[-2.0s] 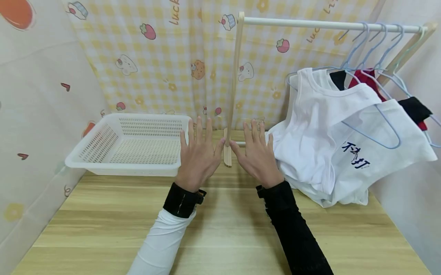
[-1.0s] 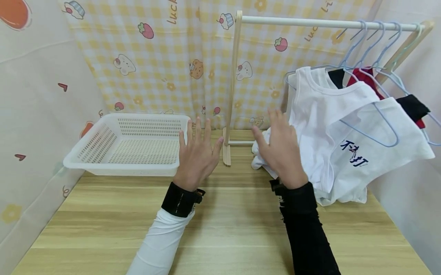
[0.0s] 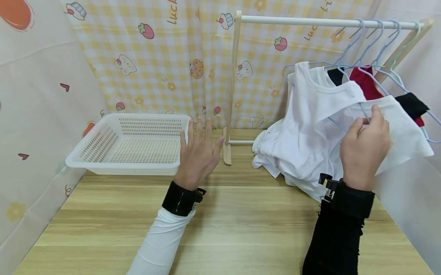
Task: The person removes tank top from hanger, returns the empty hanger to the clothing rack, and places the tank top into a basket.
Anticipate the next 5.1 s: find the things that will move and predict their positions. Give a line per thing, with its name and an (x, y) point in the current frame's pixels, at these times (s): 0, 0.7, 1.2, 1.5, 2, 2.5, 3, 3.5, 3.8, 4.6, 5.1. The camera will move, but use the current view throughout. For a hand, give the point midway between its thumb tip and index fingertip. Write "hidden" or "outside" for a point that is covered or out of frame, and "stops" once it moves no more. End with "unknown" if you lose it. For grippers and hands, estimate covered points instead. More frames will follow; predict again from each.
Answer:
plain white tank top: (309, 126) (306, 121) (306, 115) (302, 125) (262, 155) (242, 163) (239, 167) (243, 165) (246, 158) (239, 176) (240, 181)
light blue wire hanger: (336, 82) (331, 75) (346, 69) (338, 84) (237, 129) (210, 139) (215, 142) (210, 140) (200, 134) (206, 123) (204, 125)
left hand: (213, 127) (212, 126) (208, 122) (204, 117) (206, 109) (204, 123) (214, 129) (206, 126) (189, 121) (176, 111) (178, 112)
right hand: (369, 109) (363, 110) (394, 114) (413, 122) (322, 125) (281, 130) (260, 127) (267, 129) (291, 120) (251, 140) (242, 159)

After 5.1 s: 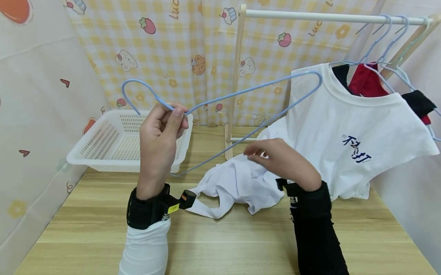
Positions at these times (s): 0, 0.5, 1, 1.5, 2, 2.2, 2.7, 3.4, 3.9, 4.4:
plain white tank top: (240, 180) (240, 180) (240, 180) (240, 180) (240, 180) (240, 180) (240, 180) (240, 180) (240, 180) (261, 182)
light blue wire hanger: (208, 122) (207, 132) (215, 138) (266, 109) (345, 74) (328, 71) (272, 70) (256, 80) stops
left hand: (181, 110) (190, 116) (203, 122) (192, 111) (184, 108) (191, 110) (202, 113) (210, 118) (246, 149) (259, 173)
right hand: (245, 157) (303, 112) (286, 130) (350, 117) (422, 116) (394, 108) (313, 101) (313, 104) (312, 113) (314, 115)

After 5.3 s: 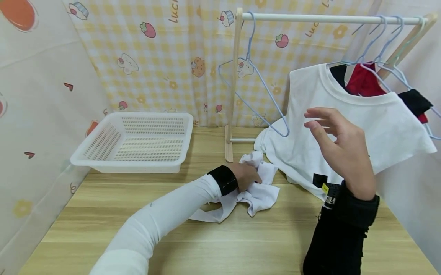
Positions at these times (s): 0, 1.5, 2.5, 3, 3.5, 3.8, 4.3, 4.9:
plain white tank top: (252, 189) (174, 106) (139, 139) (131, 142) stops
left hand: (248, 188) (171, 91) (118, 131) (123, 114) (158, 80) (183, 94) (192, 110) (191, 112)
right hand: (308, 116) (312, 115) (314, 116) (313, 117) (303, 119) (298, 120) (305, 116) (405, 103)

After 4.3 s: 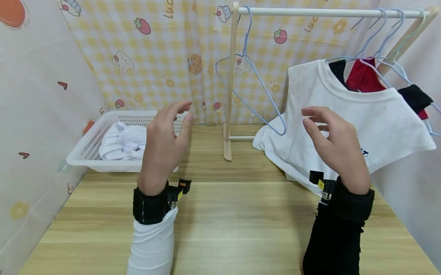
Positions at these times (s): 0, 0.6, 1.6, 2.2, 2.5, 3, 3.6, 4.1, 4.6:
white printed tank top: (353, 122) (353, 122) (319, 119) (328, 141) (328, 157) (321, 167) (263, 162) (252, 168) (255, 158)
light blue wire hanger: (363, 70) (363, 70) (354, 65) (347, 87) (329, 118) (302, 143) (218, 137) (208, 140) (199, 134)
left hand: (188, 109) (187, 111) (189, 114) (188, 115) (189, 115) (193, 117) (208, 129) (200, 128) (181, 127)
right hand: (304, 114) (406, 100) (381, 100) (413, 114) (408, 126) (388, 131) (294, 129) (271, 134) (306, 123)

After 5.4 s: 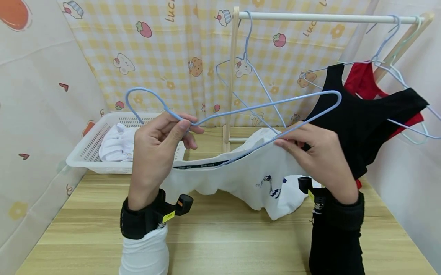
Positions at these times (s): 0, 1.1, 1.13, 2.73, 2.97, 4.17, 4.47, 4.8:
light blue wire hanger: (214, 134) (211, 134) (213, 134) hidden hidden (265, 81) (263, 83) (259, 81)
left hand: (189, 122) (187, 120) (188, 121) (168, 110) (170, 110) (187, 115) (189, 116) (208, 122)
right hand: (275, 144) (319, 113) (316, 113) unknown

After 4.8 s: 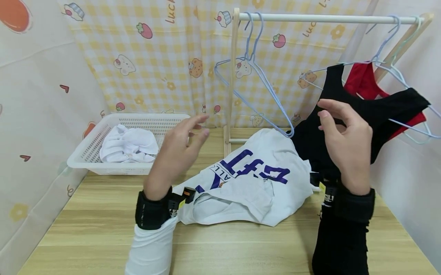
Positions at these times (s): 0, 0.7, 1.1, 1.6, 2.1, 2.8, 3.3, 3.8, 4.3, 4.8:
white printed tank top: (248, 182) (248, 182) (255, 185) (254, 184) (260, 186) (248, 178) (215, 126) (154, 72) (141, 117) (157, 142)
left hand: (208, 123) (268, 176) (265, 182) (266, 185) (260, 188) (250, 162) (214, 86) outside (124, 74) (151, 130)
right hand: (322, 104) (329, 106) (330, 107) (333, 108) (332, 109) (332, 111) (333, 110) stops

